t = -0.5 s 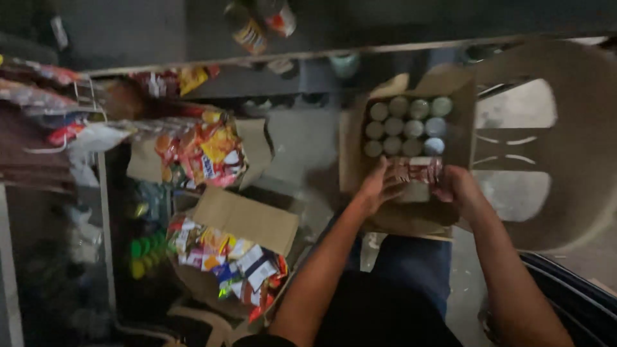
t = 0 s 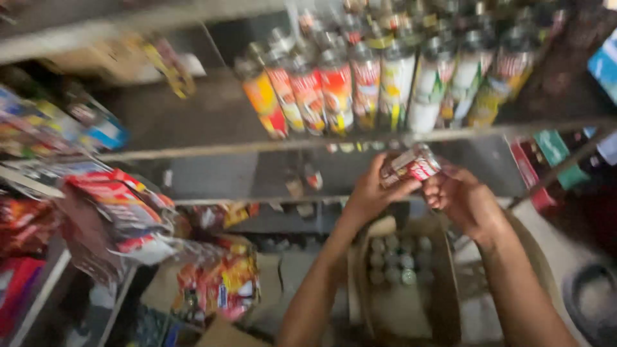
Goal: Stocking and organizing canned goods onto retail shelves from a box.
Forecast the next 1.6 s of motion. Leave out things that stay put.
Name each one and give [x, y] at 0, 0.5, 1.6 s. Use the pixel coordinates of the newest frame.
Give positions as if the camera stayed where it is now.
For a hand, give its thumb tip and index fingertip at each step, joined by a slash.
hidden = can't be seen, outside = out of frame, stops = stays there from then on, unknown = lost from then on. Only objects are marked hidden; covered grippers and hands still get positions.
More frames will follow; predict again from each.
dark red Young's Town can: [410, 167] outside outside
left hand: [405, 176]/[396, 156] outside outside
right hand: [448, 167]/[429, 175] outside outside

